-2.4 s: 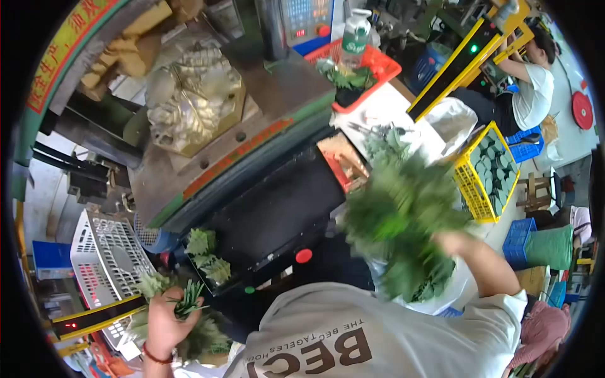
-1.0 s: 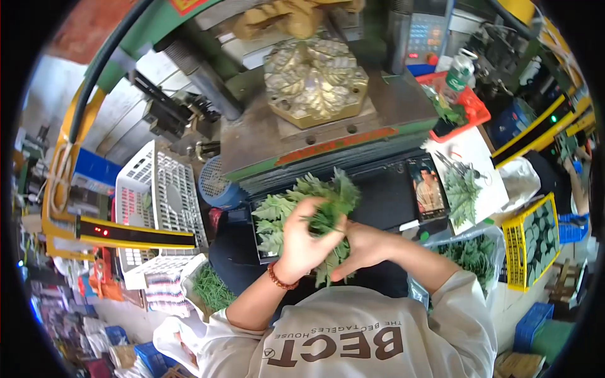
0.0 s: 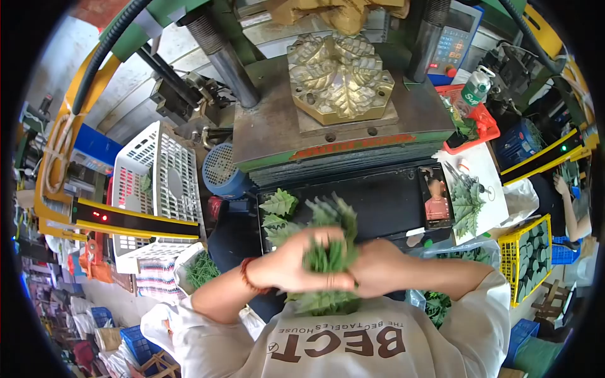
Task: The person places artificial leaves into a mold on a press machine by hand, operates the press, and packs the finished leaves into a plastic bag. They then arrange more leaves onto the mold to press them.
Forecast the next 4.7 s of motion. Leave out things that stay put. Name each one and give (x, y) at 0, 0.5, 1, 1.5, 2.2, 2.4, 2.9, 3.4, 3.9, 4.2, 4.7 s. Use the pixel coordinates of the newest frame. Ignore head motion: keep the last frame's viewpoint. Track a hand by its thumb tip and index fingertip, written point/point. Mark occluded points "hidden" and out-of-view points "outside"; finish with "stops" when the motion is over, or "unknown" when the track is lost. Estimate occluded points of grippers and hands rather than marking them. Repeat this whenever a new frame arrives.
bunch of light green artificial leaves: (323, 265) (329, 284) (345, 283) (376, 228) (528, 262) (532, 287) (494, 321) (496, 332) (523, 347) (534, 347) (527, 335)
bundle of green plastic stem ends: (326, 255) (287, 338) (244, 319) (172, 275) hidden hidden hidden hidden hidden hidden hidden
large clear plastic bag of leaves: (454, 279) (454, 279) (454, 279) (454, 279) (454, 279) (454, 279) (469, 294) (471, 295) (499, 300) (500, 296) (490, 294)
left hand: (350, 280)/(337, 268) (317, 340)/(301, 341) (268, 313)/(248, 313) (184, 273)/(180, 272) (224, 285)/(221, 290) (376, 287)/(380, 273) (458, 266)/(469, 255) (472, 250)/(471, 250) (495, 242)/(495, 242) (498, 246)/(500, 246) (488, 237)/(493, 236)
right hand: (355, 277)/(349, 267) (361, 318)/(355, 311) (386, 302)/(386, 293) (398, 249)/(401, 237) (518, 285)/(521, 275) (521, 306)/(521, 300) (490, 330)/(488, 329) (491, 342)/(488, 342) (515, 357)/(512, 356) (524, 358)/(521, 357) (518, 346)/(519, 345)

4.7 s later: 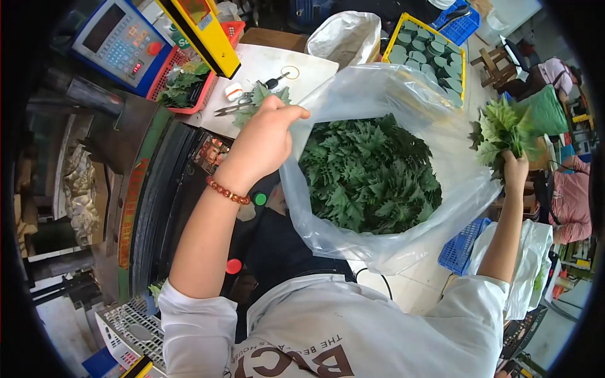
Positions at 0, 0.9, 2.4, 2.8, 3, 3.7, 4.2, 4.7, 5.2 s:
large clear plastic bag of leaves: (378, 170) (395, 144) (343, 188) (343, 188) (343, 188) (382, 160) (329, 180) stops
pale green artificial leaf sprig: (260, 104) (260, 104) (252, 109) (256, 284) (249, 266) (331, 136) hidden hidden hidden
left hand: (282, 134)/(296, 120) (301, 122)/(311, 87) (248, 270)/(245, 259) (215, 265)/(209, 255) (240, 265)/(236, 247) (276, 207)/(276, 181) (240, 248)/(236, 233) (126, 355)/(127, 358) (168, 327)/(164, 327)
right hand: (507, 152)/(507, 149) (296, 149)/(301, 143) (269, 103)/(271, 97) (264, 259)/(246, 256) (269, 268)/(257, 257) (340, 141)/(338, 140) (317, 131)/(331, 124) (209, 168)/(205, 167) (162, 315)/(159, 313)

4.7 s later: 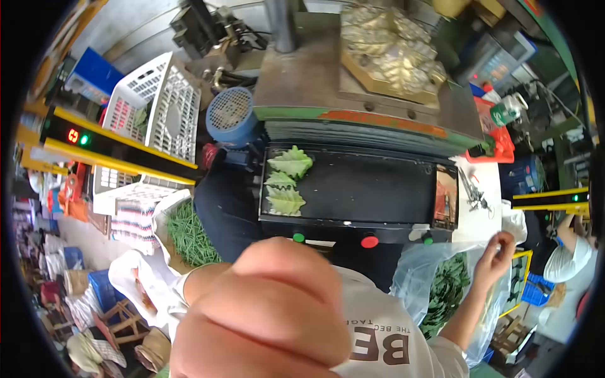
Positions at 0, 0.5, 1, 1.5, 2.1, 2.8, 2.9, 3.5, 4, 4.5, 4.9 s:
small stack of artificial leaves: (280, 180) (280, 179) (295, 191) (362, 201) (366, 173) (334, 119) (346, 125) (343, 103) (332, 83) stops
small green artificial leaf: hidden hidden hidden hidden hidden (383, 128) (384, 126) hidden hidden hidden (364, 19)
left hand: (343, 224)/(333, 225) (256, 187)/(251, 181) (279, 191)/(278, 195) (378, 183)/(369, 189) (365, 143)/(363, 139) (312, 97)/(316, 93) (326, 99)/(331, 98) (329, 77)/(329, 83) (311, 61)/(310, 64) (309, 56)/(309, 56) (309, 68)/(306, 64)
right hand: (491, 239)/(492, 236) (288, 186)/(289, 181) (302, 193)/(304, 193) (377, 191)/(383, 202) (388, 155)/(392, 150) (396, 124)/(392, 113) (387, 116)/(382, 105) (435, 8)/outside (412, 4)/(395, 2) (340, 13)/(344, 17) (365, 16)/(366, 14)

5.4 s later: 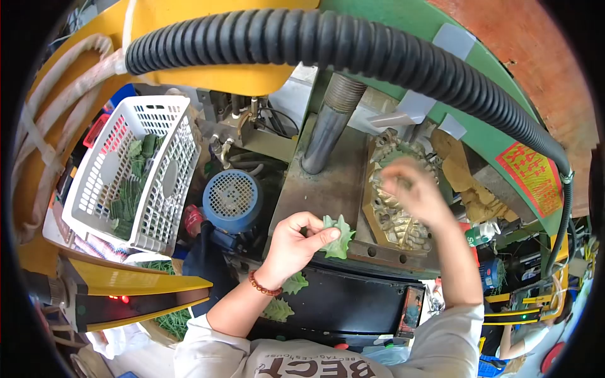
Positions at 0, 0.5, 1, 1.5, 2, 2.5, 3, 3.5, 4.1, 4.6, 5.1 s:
small stack of artificial leaves: (337, 237) (346, 246) (339, 258) (339, 255) (346, 281) (371, 287) (354, 255) (355, 263) (371, 272) (348, 257) (355, 285)
small green artificial leaf: hidden hidden hidden hidden (398, 296) (393, 299) (415, 181) (420, 180) (426, 179) stops
larger green artificial leaf: hidden hidden hidden hidden hidden hidden hidden hidden hidden (372, 305) (355, 298)
left hand: (333, 235)/(329, 233) (329, 238)/(327, 236) (334, 254)/(333, 252) (334, 244)/(335, 241) (348, 262)/(347, 261) (369, 267)/(368, 272) (345, 239)/(344, 241) (355, 251)/(351, 253) (371, 256)/(365, 259) (349, 255)/(349, 251) (358, 285)/(358, 278)
right hand: (381, 192)/(382, 179) (395, 196)/(396, 192) (379, 232)/(379, 219) (384, 279)/(390, 275) (399, 289)/(402, 283) (402, 274)/(406, 269) (445, 177)/(445, 167) (410, 202)/(413, 193) (432, 205)/(433, 201) (394, 296)/(401, 296) (381, 275)/(384, 271)

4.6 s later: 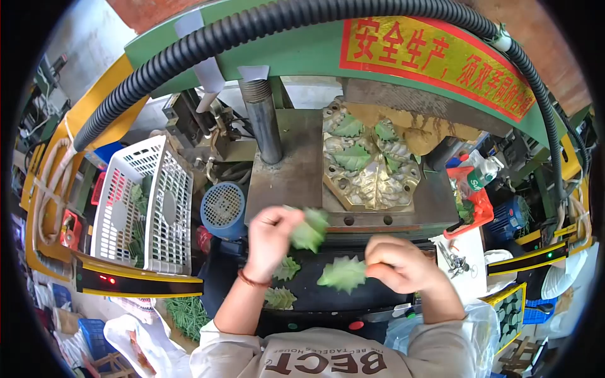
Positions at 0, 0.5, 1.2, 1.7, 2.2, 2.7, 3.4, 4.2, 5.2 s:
small stack of artificial leaves: (308, 230) (325, 256) (324, 266) hidden hidden hidden hidden hidden hidden
larger green artificial leaf: (343, 274) (333, 270) (376, 184) (376, 184) (376, 184) (376, 184) (376, 184) hidden hidden
green stem with five leaves: hidden hidden hidden hidden hidden (374, 172) (342, 275) (343, 278) (352, 285)
left hand: (309, 228)/(307, 224) (327, 256)/(327, 249) (323, 251)/(331, 249) (362, 230)/(365, 200) (387, 165)/(380, 164) (341, 262)/(337, 259) (295, 327)/(281, 330) (332, 302)/(325, 293) (334, 292)/(332, 298)
right hand: (360, 260)/(368, 259) (346, 241)/(348, 236) (399, 183)/(399, 169) (400, 174)/(399, 162) (414, 131)/(407, 118) (402, 189)/(403, 186) (412, 315)/(419, 318) (372, 285)/(374, 277) (343, 301)/(346, 293)

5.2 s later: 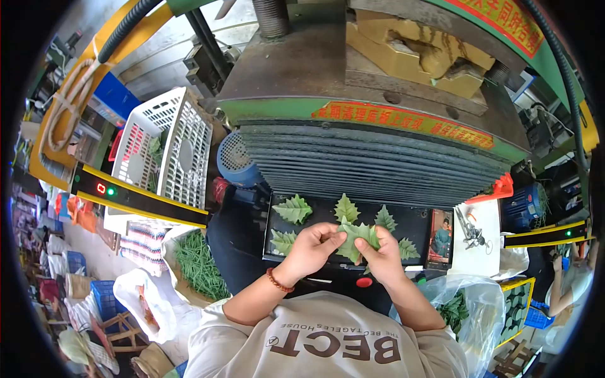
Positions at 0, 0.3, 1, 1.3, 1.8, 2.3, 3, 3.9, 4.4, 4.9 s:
small stack of artificial leaves: (354, 240) (325, 252) (329, 248) (331, 247) (345, 237) (333, 227) (338, 222) (318, 154) (320, 159) (309, 152)
small green artificial leaf: hidden hidden hidden hidden hidden hidden hidden (367, 133) (372, 108) (376, 89)
left hand: (343, 233)/(341, 241) (326, 250)/(321, 254) (338, 251)/(333, 251) (329, 240)/(319, 243) (337, 232)/(328, 230) (324, 229)/(322, 230) (332, 218)/(327, 217) (308, 153)/(305, 155) (310, 158)/(308, 160) (298, 151)/(297, 152)
right hand: (353, 246)/(357, 238) (372, 242)/(373, 239) (406, 241)/(404, 235) (405, 243)/(404, 234) (367, 239)/(367, 225) (371, 227)/(371, 224) (361, 221)/(360, 214) (378, 131)/(379, 123) (391, 40)/(389, 44) (452, 41)/(432, 30)

